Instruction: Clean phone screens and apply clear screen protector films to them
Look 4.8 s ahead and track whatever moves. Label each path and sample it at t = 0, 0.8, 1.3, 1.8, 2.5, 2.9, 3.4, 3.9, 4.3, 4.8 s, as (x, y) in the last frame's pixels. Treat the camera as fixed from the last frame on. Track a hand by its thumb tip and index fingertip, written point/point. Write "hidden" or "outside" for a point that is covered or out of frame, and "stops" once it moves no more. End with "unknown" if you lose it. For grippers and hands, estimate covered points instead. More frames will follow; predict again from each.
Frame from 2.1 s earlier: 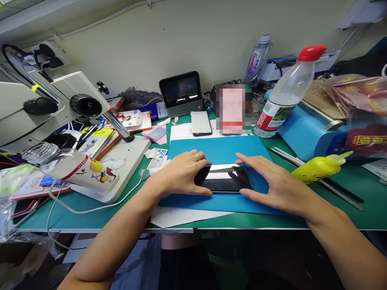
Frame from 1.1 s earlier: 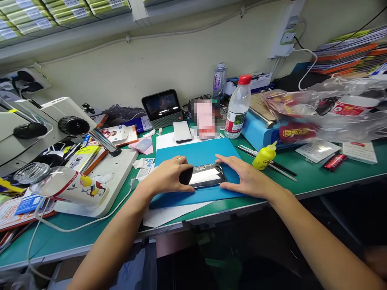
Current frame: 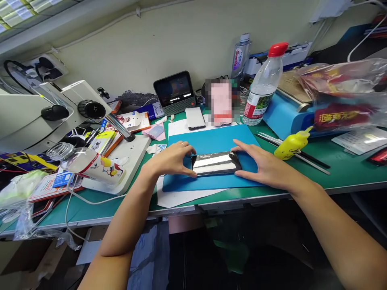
right hand: (236, 171)/(231, 139) (236, 172)/(235, 135) (236, 172)/(234, 137) (236, 172)/(230, 141) (236, 171)/(229, 148) stops

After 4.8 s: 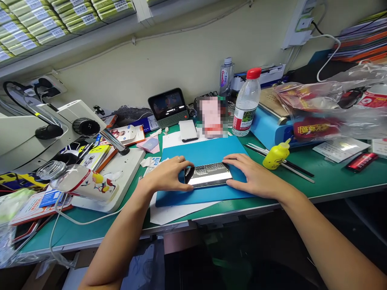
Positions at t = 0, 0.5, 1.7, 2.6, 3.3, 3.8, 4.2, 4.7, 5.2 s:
white cleaning cloth: hidden hidden hidden hidden hidden (170, 163) (175, 168) (185, 170) (215, 172)
left hand: (194, 188)/(195, 167) (194, 188)/(196, 166) (194, 188)/(195, 167) (193, 191)/(194, 166) (190, 188)/(191, 170) (177, 165)/(177, 156) (174, 171)/(173, 174) (185, 175)/(188, 179) (214, 173)/(214, 176)
right hand: (226, 181)/(219, 162) (225, 180)/(220, 162) (224, 182)/(219, 162) (224, 182)/(218, 162) (223, 184)/(217, 162) (224, 180)/(218, 158) (227, 173)/(220, 157) (233, 168)/(222, 154) (239, 165)/(223, 152)

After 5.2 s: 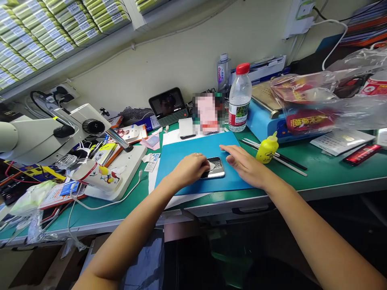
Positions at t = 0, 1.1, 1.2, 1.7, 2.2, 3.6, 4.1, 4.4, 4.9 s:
white cleaning cloth: (209, 166) (179, 169) (176, 170) (182, 168) (181, 169) (182, 175) (182, 174) (186, 167) (190, 167)
left hand: (207, 166)/(207, 170) (180, 174)/(181, 178) (178, 173)/(178, 178) (183, 166)/(182, 169) (185, 164)/(184, 168) (182, 168)/(182, 170) (183, 166)/(183, 169) (187, 160)/(187, 163) (188, 164)/(189, 166)

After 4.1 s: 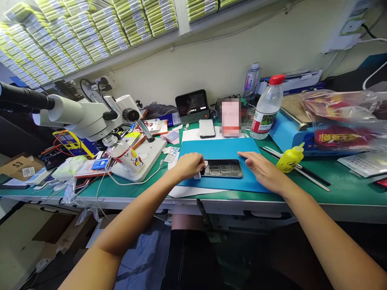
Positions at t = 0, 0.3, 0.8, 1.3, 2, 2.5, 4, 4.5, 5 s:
white cleaning cloth: (200, 170) (205, 164) (209, 165) (201, 160) (223, 160) (234, 166) (206, 163) (233, 163) (203, 165)
left hand: (202, 163)/(202, 165) (207, 158)/(206, 160) (208, 161)/(208, 163) (202, 157)/(201, 160) (234, 180)/(235, 167) (253, 203)/(251, 177) (224, 184)/(216, 167) (268, 197)/(248, 168) (221, 183)/(208, 168)
right hand: (246, 158)/(235, 153) (245, 158)/(235, 152) (244, 159)/(234, 153) (245, 159)/(234, 153) (243, 157)/(234, 154) (243, 159)/(234, 155) (248, 158)/(238, 154) (248, 158)/(240, 148) (235, 174)/(232, 153)

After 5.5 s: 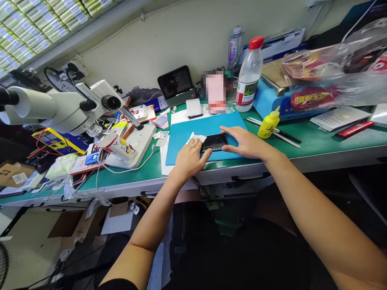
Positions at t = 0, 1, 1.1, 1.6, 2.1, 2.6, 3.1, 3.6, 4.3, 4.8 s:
white cleaning cloth: (197, 140) (217, 137) (215, 138) (194, 142) (191, 138) (194, 139) (193, 140) (193, 141) (195, 140) (197, 137)
left hand: (210, 149)/(205, 146) (239, 158)/(237, 138) (238, 162)/(235, 141) (210, 159)/(208, 147) (206, 154)/(200, 141) (209, 157)/(201, 144) (208, 157)/(201, 144) (207, 158)/(204, 149) (210, 160)/(202, 142) (216, 151)/(203, 136)
right hand: (220, 148)/(218, 127) (224, 151)/(217, 132) (223, 157)/(215, 136) (197, 162)/(195, 147) (191, 152)/(192, 142) (192, 152)/(192, 146) (194, 154)/(191, 147) (198, 158)/(193, 150) (197, 158)/(194, 144) (199, 150)/(196, 131)

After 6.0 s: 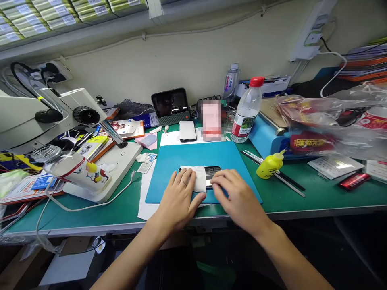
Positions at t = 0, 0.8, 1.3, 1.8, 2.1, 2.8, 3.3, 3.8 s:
white cleaning cloth: (195, 177) (169, 183) (171, 179) (171, 176) stops
left hand: (203, 191)/(197, 173) (164, 177)/(164, 180) (171, 171)/(168, 174) (179, 188)/(179, 164) (176, 185)/(179, 169) (181, 185)/(181, 170) (182, 187)/(179, 171) (182, 187)/(176, 172)
right hand: (215, 182)/(209, 185) (220, 177)/(215, 182) (208, 169)/(208, 174) (183, 162)/(179, 168) (182, 165)/(179, 169) (171, 172)/(180, 169) (168, 177)/(179, 169) (168, 180)/(179, 169)

